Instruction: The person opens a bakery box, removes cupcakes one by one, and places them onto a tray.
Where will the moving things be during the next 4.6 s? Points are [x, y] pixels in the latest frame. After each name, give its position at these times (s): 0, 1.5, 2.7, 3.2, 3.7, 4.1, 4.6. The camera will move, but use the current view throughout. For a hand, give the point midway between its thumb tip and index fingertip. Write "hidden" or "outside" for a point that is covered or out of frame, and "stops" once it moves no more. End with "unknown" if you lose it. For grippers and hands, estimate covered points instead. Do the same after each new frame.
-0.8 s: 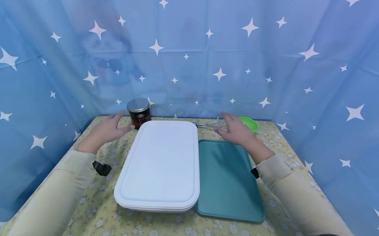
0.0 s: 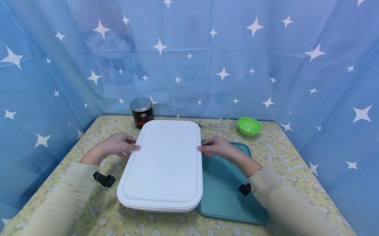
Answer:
white rectangular box lid: [165, 161] [153, 154] [91, 151] [88, 163] stops
left hand: [144, 146] [132, 137] [75, 134] [71, 146] unknown
right hand: [204, 148] [195, 141] [143, 137] [140, 138] [153, 130] [162, 128] [161, 134]

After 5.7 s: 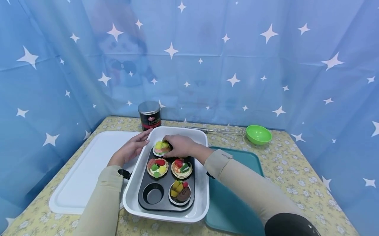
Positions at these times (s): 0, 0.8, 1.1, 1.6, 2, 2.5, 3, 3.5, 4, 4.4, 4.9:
yellow fruit-topped cupcake: [162, 149] [163, 145] [164, 142] [177, 137] [201, 130] [222, 137] [220, 147] [220, 148] stops
right hand: [167, 150] [168, 145] [169, 143] [182, 137] [207, 129] [229, 137] [226, 146] stops

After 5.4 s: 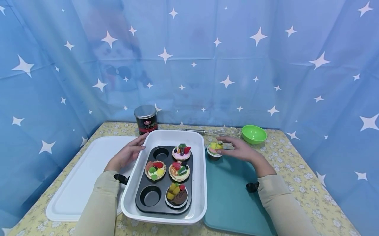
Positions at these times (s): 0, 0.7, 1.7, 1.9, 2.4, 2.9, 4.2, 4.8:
right hand: [222, 145] [221, 143] [191, 149] [187, 151] [184, 151] stops

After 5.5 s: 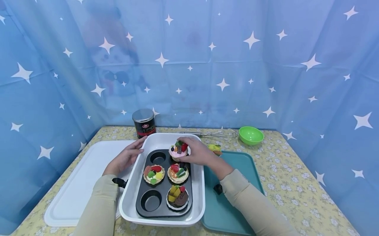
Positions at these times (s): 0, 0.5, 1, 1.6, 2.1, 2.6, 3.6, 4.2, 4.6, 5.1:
pink frosted cupcake with strawberry: [179, 151] [183, 144] [197, 139] [226, 141] [239, 145] [236, 152] [235, 155] stops
right hand: [182, 149] [186, 142] [200, 138] [230, 140] [243, 143] [240, 149] [239, 151] [239, 152] [239, 150] [237, 143]

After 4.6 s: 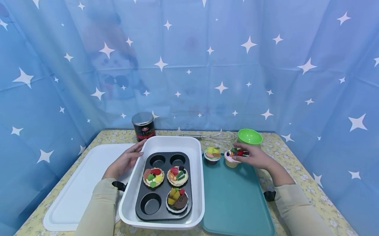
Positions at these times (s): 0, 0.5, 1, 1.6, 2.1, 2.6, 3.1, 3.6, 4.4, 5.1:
right hand: [238, 151] [236, 145] [220, 145] [181, 155] [159, 168] [157, 173] [155, 179] stops

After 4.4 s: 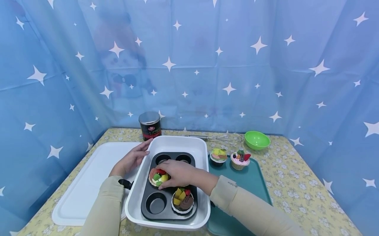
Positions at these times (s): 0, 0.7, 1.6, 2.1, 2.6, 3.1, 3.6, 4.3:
cream cupcake with red, green and yellow fruit: [159, 177] [159, 177] [161, 169] [170, 162] [180, 159] [194, 157] [210, 157] [221, 168]
right hand: [161, 178] [161, 178] [163, 169] [173, 163] [182, 160] [196, 158] [212, 158] [224, 168]

